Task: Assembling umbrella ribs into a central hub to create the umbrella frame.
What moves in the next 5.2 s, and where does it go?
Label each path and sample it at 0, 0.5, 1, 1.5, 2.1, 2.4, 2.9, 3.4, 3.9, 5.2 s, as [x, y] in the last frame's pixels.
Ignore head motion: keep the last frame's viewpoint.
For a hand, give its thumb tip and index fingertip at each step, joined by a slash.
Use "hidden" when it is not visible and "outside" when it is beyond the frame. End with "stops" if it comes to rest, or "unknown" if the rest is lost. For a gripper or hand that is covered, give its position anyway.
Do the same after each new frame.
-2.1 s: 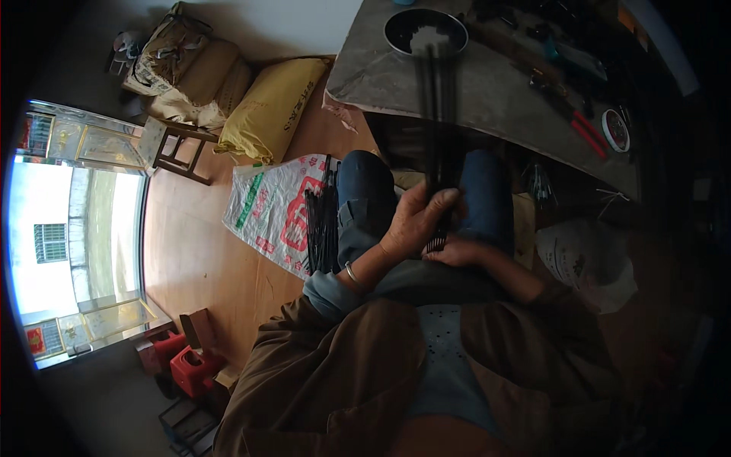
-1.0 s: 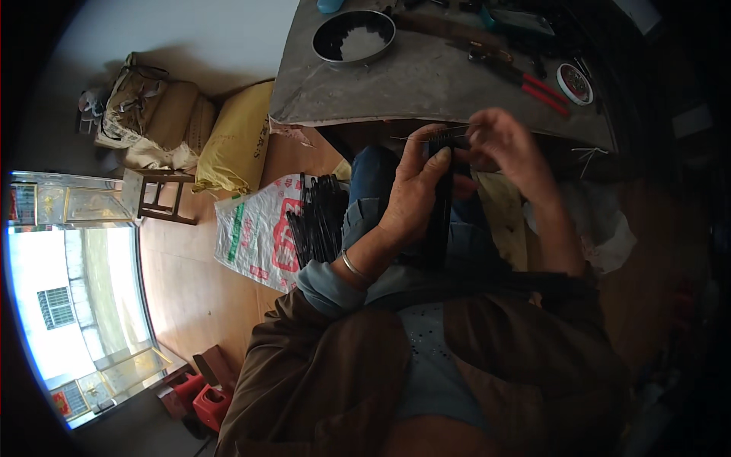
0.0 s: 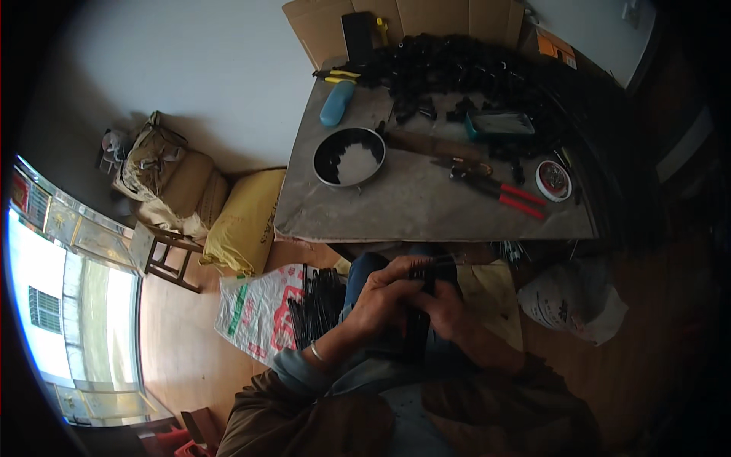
bundle of black umbrella ribs: [418, 318] [425, 306] [446, 287] [442, 289] [434, 299] [402, 311] [392, 326] stops
black plastic umbrella hub: hidden hidden hidden [416, 87] [422, 169] [354, 247] [341, 247] [343, 243] [345, 242] [349, 240]
left hand: [416, 283]/[428, 265] [427, 98]/[424, 102] [458, 84]/[455, 81] [416, 103]/[417, 90] [433, 189]/[429, 182] [371, 253]/[384, 252] [359, 246]/[369, 239] [363, 241]/[372, 234] [363, 240]/[373, 233] [374, 242]/[378, 237]
right hand: [409, 294]/[400, 292] [419, 276]/[403, 272] [439, 275]/[426, 267] [434, 271]/[420, 268] [436, 267]/[420, 265] [399, 273]/[386, 275] [386, 287]/[377, 285] [387, 287]/[380, 284] stops

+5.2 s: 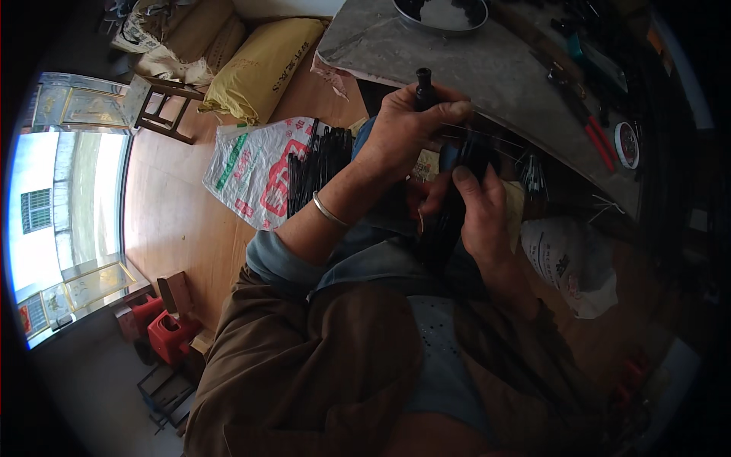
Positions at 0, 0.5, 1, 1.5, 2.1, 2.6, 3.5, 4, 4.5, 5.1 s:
bundle of black umbrella ribs: [451, 213] [451, 211] [449, 212] [456, 215] [453, 216] [455, 221] [455, 228] [461, 225] [456, 227] [454, 226]
black plastic umbrella hub: [425, 93] [423, 92] [421, 90] [408, 103] [425, 121] [429, 128] [432, 138] [425, 128] [483, 107] [479, 110]
left hand: [459, 106]/[464, 103] [456, 103]/[460, 101] [456, 102]/[462, 101] [443, 112]/[448, 116] [455, 141]/[456, 128] [460, 144]/[461, 131] [459, 151]/[463, 147] [450, 129]/[459, 132] [486, 96]/[495, 122] [475, 101]/[495, 100]
right hand: [463, 167]/[448, 160] [463, 165]/[449, 160] [461, 164]/[449, 159] [469, 163]/[456, 158] [446, 175]/[440, 173] [450, 174]/[438, 179] [453, 185]/[437, 187] [460, 171]/[464, 144] [466, 167]/[461, 156] [467, 161]/[467, 160]

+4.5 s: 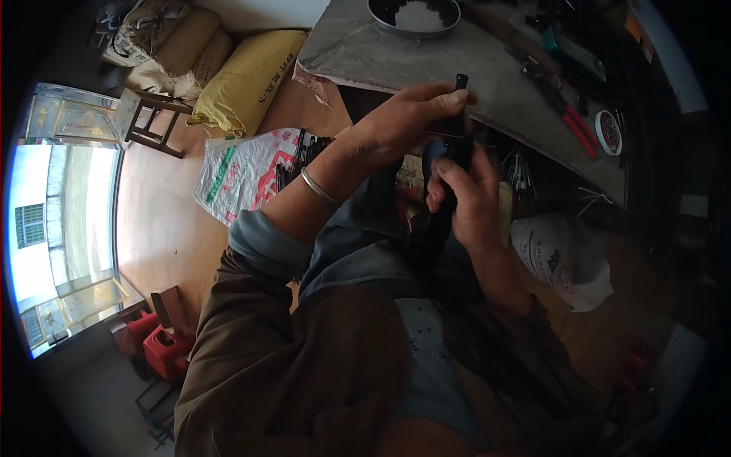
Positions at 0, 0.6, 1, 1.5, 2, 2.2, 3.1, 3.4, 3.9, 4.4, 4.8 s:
black plastic umbrella hub: [458, 103] [454, 106] [451, 107] [445, 107] [447, 108] [444, 108] [445, 110] [449, 113] stops
left hand: [459, 92]/[471, 117] [448, 97]/[470, 96] [444, 100]/[469, 105] [438, 98]/[462, 102] [434, 97]/[455, 100] [432, 97]/[455, 100] [447, 150]/[449, 130] [446, 149]/[452, 128] stops
right hand: [443, 161]/[438, 152] [444, 156]/[444, 156] [447, 154]/[444, 155] [443, 156]/[437, 151] [443, 157]/[438, 155] [442, 156]/[437, 156] [441, 167]/[434, 157] [443, 169]/[436, 170] [446, 166]/[442, 170] [447, 168]/[449, 162] [452, 167]/[441, 165]

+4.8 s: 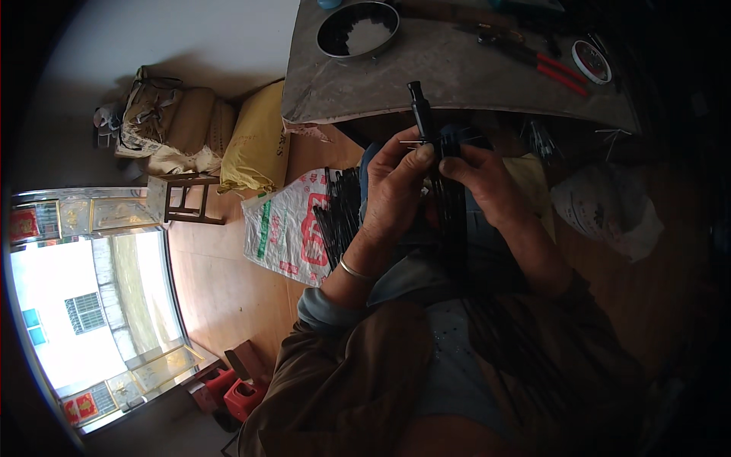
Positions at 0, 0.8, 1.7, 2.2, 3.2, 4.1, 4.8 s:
bundle of black umbrella ribs: [450, 217] [450, 219] [455, 230] [459, 216] [427, 171] [428, 175] [432, 177]
black plastic umbrella hub: [423, 113] [425, 113] [442, 125] [455, 104] [430, 79] [417, 83] [424, 83]
left hand: [424, 148]/[428, 126] [425, 148]/[431, 126] [439, 170]/[445, 143] [415, 153]/[412, 115] [425, 108]/[423, 99] [423, 115]/[416, 102] [425, 119]/[419, 103]
right hand: [440, 163]/[433, 164] [443, 162]/[439, 170] [459, 173]/[425, 161] [463, 146]/[442, 138] [429, 121]/[424, 110] [426, 136]/[434, 146] [432, 137]/[436, 145]

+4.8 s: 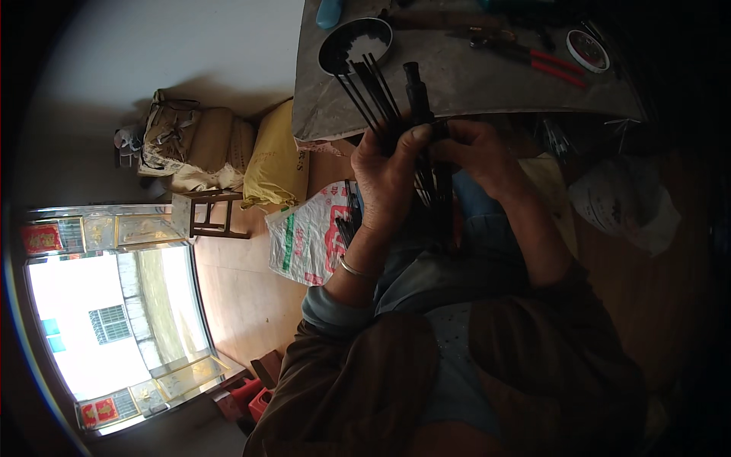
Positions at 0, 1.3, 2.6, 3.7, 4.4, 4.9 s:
bundle of black umbrella ribs: [432, 185] [425, 189] [421, 182] [426, 190] [432, 192] [432, 202]
black plastic umbrella hub: [417, 95] [412, 90] [402, 83] [401, 93] [410, 92] [408, 103]
left hand: [419, 130]/[413, 114] [412, 129]/[407, 114] [376, 124]/[399, 115] [399, 130]/[402, 110] [405, 132]/[407, 113] [404, 140]/[411, 117]
right hand: [430, 146]/[436, 153] [427, 140]/[421, 140] [419, 134]/[418, 136] [419, 136]/[416, 136] [425, 144]/[426, 142] [423, 145]/[425, 155]

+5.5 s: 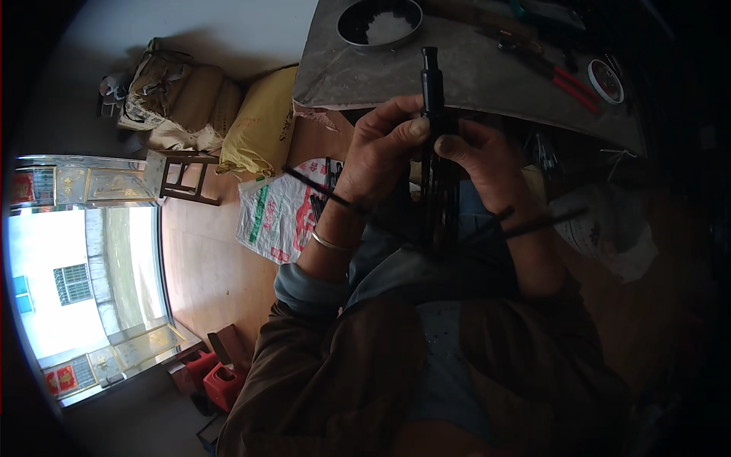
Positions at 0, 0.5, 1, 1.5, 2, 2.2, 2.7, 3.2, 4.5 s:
bundle of black umbrella ribs: [440, 197] [441, 203] [441, 203] [443, 201] [447, 199] [446, 195] [450, 198] [448, 196] [452, 187]
black plastic umbrella hub: [432, 87] [436, 96] [431, 96] [438, 97] [435, 100] [428, 98] [439, 103] [450, 97] [465, 81]
left hand: [419, 123]/[430, 103] [420, 135]/[436, 113] [419, 132]/[436, 111] [422, 136]/[440, 112] [426, 139]/[443, 114] [421, 140]/[436, 116] [430, 142]/[448, 120] [441, 131]/[453, 112] [445, 118]/[455, 105]
right hand: [433, 141]/[437, 148] [445, 148]/[432, 152] [442, 151]/[435, 157] [444, 154]/[444, 162] [438, 157]/[443, 167] [438, 151]/[434, 161] [445, 162]/[439, 162] [449, 149]/[439, 144] [463, 131]/[447, 132]

